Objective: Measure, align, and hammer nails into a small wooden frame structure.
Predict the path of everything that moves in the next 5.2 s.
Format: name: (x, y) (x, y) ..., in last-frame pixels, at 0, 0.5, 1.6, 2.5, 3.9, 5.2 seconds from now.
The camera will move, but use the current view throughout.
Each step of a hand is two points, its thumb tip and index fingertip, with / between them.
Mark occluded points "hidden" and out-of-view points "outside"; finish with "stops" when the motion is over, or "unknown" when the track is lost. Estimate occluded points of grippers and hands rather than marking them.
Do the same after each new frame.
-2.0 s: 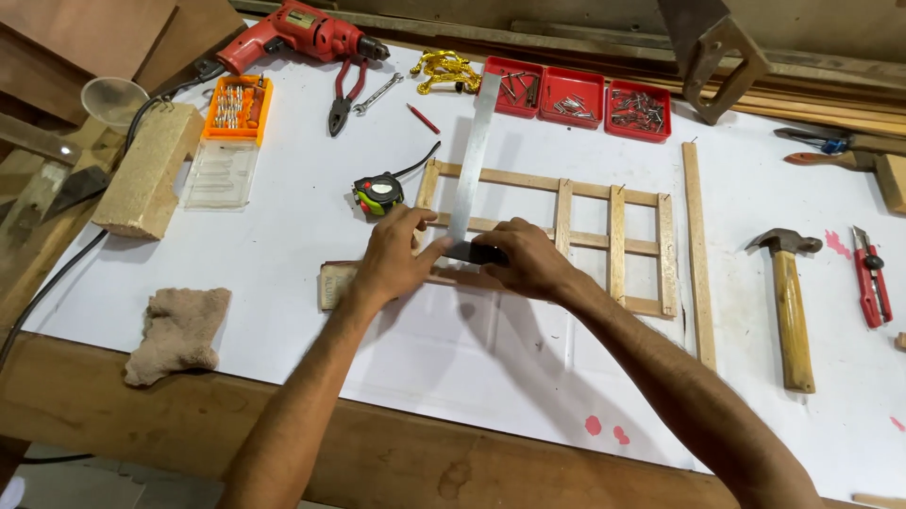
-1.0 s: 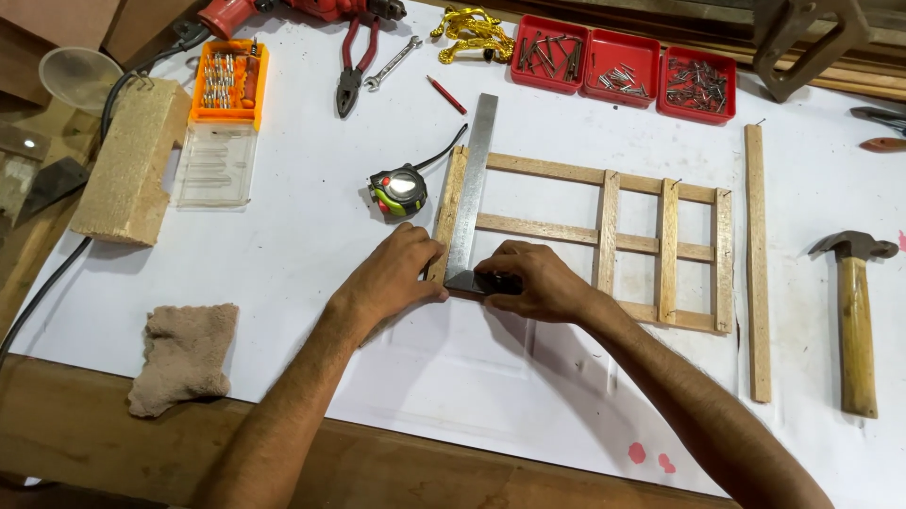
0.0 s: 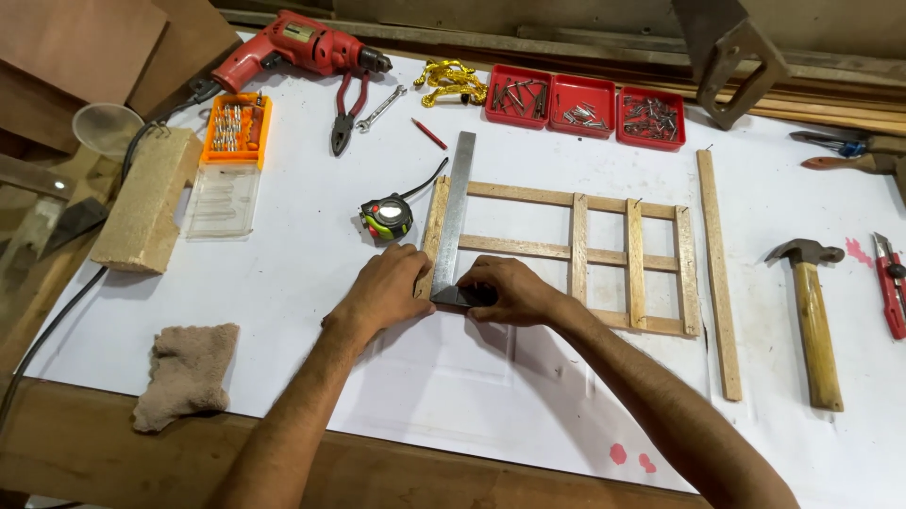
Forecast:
steel try square with black handle: (453, 229) (458, 180) (327, 201) (318, 218) stops
left hand: (431, 313)/(424, 272) (452, 288)/(436, 244) (334, 256)/(318, 266) (422, 238)/(404, 226) (570, 340)/(574, 253) (574, 344)/(572, 245)
right hand: (474, 315)/(463, 288) (486, 304)/(476, 280) (333, 289)/(339, 246) (468, 235)/(472, 216) (612, 275)/(610, 265) (660, 273)/(647, 258)

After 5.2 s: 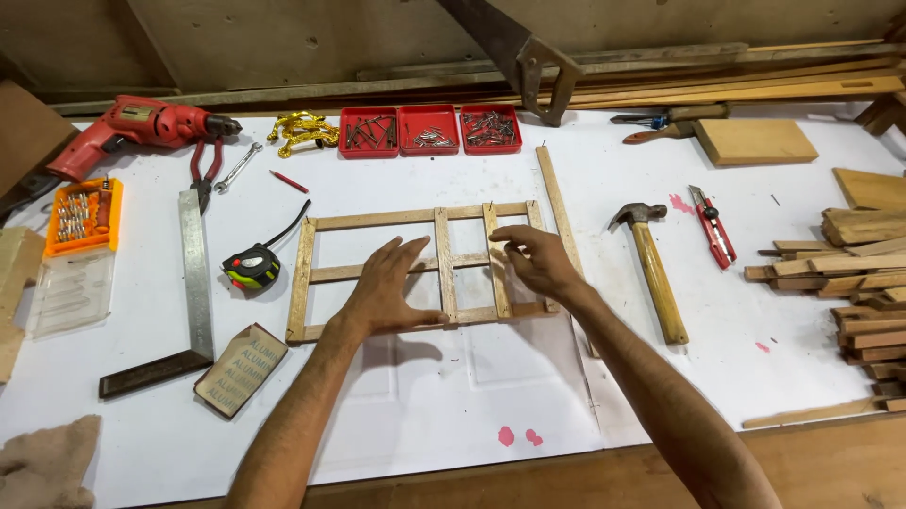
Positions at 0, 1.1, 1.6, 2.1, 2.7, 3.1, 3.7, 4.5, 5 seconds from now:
claw hammer with wooden handle: (651, 266) (651, 266) (651, 266) (651, 266) (651, 266) (651, 266) (651, 266) (647, 261) (662, 230)
small steel nail: hidden hidden hidden hidden (516, 125) (547, 111) (580, 153) (621, 205) (496, 200)
left hand: (445, 330)/(426, 242) (461, 157)/(452, 138) (483, 145)/(479, 135) (488, 140)/(484, 140) (511, 121)/(509, 120) (543, 109)/(538, 105) (693, 152)/(681, 155) (623, 212)/(621, 201) (495, 207)/(493, 199)
right hand: (505, 249)/(493, 239) (537, 177)/(531, 170) (524, 153)/(519, 148) (518, 148)/(513, 145) (531, 129)/(518, 136) (554, 116)/(543, 127) (760, 229)/(728, 242) (646, 263)/(667, 240) (657, 228)/(648, 229)

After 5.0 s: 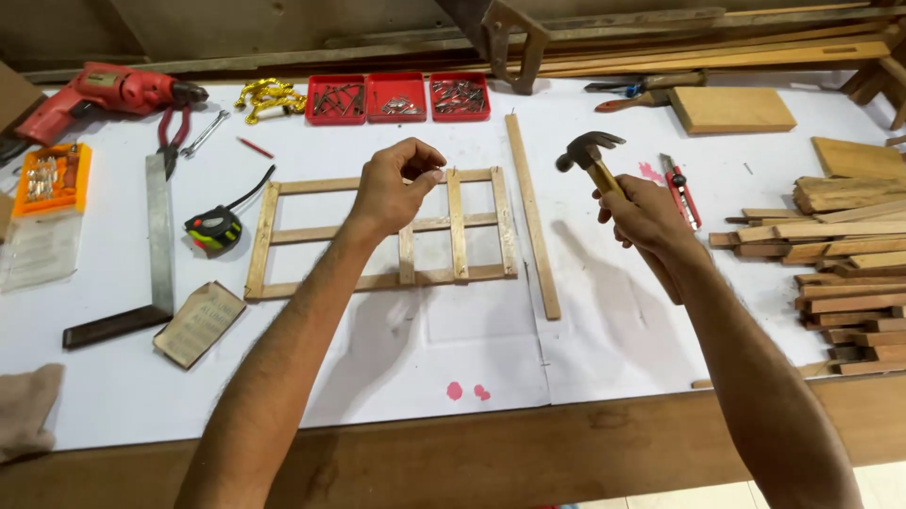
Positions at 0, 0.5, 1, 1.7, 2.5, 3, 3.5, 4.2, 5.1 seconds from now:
claw hammer with wooden handle: (617, 202) (491, 214) (470, 245) (454, 247) (457, 245) (451, 271) (439, 258) (440, 247) (439, 274)
small steel nail: (443, 168) (402, 248) (399, 271) (401, 270) (404, 272) stops
left hand: (443, 174)/(441, 167) (395, 250)/(397, 244) (396, 266)/(397, 266) (403, 274)/(402, 270) (404, 284)/(402, 269) (406, 285)/(404, 271) (407, 286)/(402, 257) (405, 288)/(402, 262) (408, 293)/(405, 265)
right hand: (603, 198)/(598, 199) (466, 207)/(476, 228) (441, 240)/(453, 259) (434, 253)/(448, 258) (443, 253)/(454, 254) (438, 282)/(455, 284) (428, 267)/(439, 265) (429, 260)/(433, 250) (439, 286)/(453, 289)

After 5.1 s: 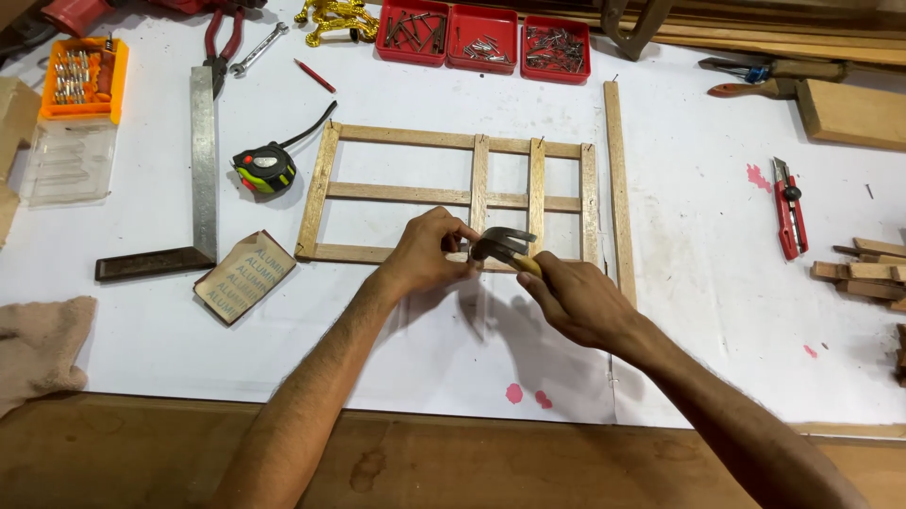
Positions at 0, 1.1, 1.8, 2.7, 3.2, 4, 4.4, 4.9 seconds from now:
claw hammer with wooden handle: (529, 267) (578, 257) (811, 327) (817, 327) (766, 352) stops
folded piece of sandpaper: (245, 277) (245, 277) (245, 277) (245, 277) (245, 277) (269, 263) (298, 250) (482, 191)
left hand: (477, 275)/(477, 242) (484, 277)/(478, 240) (767, 291)/(760, 245) (760, 297)/(760, 241) (504, 228)/(496, 167) (272, 278)/(243, 223) (304, 223)/(285, 220) (472, 159)/(465, 162)
right hand: (524, 279)/(535, 283) (565, 267)/(580, 280) (773, 318)/(788, 305) (764, 310)/(801, 291) (542, 222)/(555, 200) (303, 254)/(313, 237) (342, 238)/(351, 220) (495, 225)/(483, 213)

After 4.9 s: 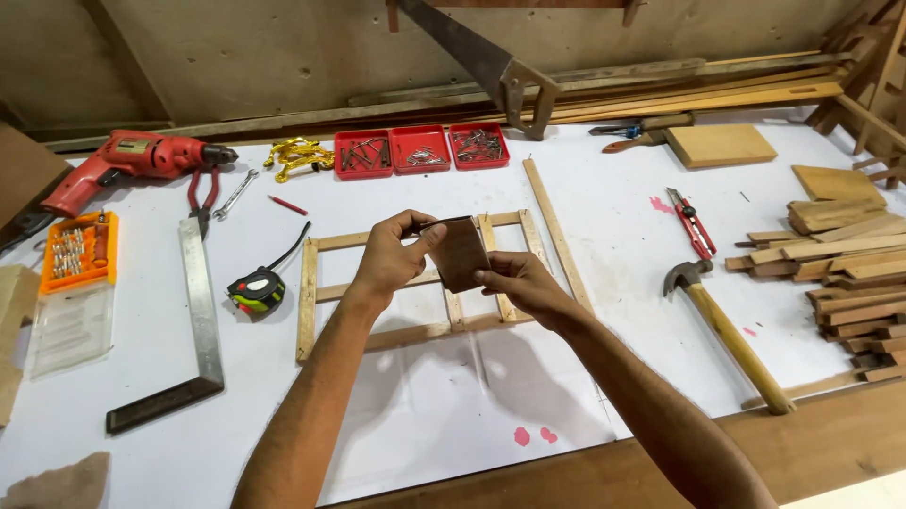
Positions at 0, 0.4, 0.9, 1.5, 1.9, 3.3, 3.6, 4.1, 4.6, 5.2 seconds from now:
folded piece of sandpaper: (459, 253) (457, 274) (461, 301) (450, 260) (454, 295) (455, 284) (450, 263) (457, 306) (450, 262) (461, 300)
left hand: (447, 228)/(441, 233) (457, 288)/(461, 250) (449, 326)/(453, 288) (422, 275)/(436, 254) (433, 311)/(447, 283) (434, 302)/(449, 280) (431, 274)/(444, 257) (436, 329)/(451, 302) (433, 276)/(444, 256) (443, 322)/(455, 296)
right hand: (477, 276)/(464, 271) (495, 280)/(468, 258) (479, 317)/(456, 294) (482, 266)/(450, 255) (494, 301)/(458, 290) (489, 305)/(457, 284) (473, 282)/(453, 261) (495, 321)/(458, 309) (478, 274)/(454, 259) (502, 313)/(465, 302)

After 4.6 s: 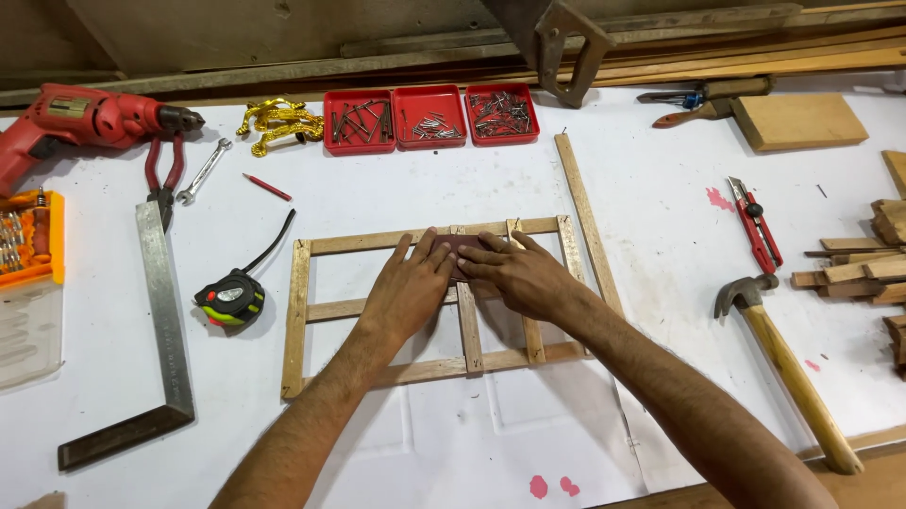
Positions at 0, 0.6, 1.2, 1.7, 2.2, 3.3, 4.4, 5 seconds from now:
folded piece of sandpaper: (456, 254) (467, 316) (448, 246) (574, 249) (846, 284) (599, 295) (200, 416) (198, 429)
left hand: (435, 278)/(448, 253) (445, 338)/(460, 307) (429, 266)/(443, 243) (527, 204)/(509, 207) (770, 214)/(740, 251) (540, 313)/(537, 275) (211, 411)/(187, 396) (318, 344)/(298, 325)
right hand: (489, 279)/(461, 259) (516, 332)/(473, 317) (487, 274)/(454, 251) (592, 226)/(571, 204) (783, 296)/(748, 297) (617, 276)/(604, 297) (249, 364)/(248, 349) (353, 304)/(355, 290)

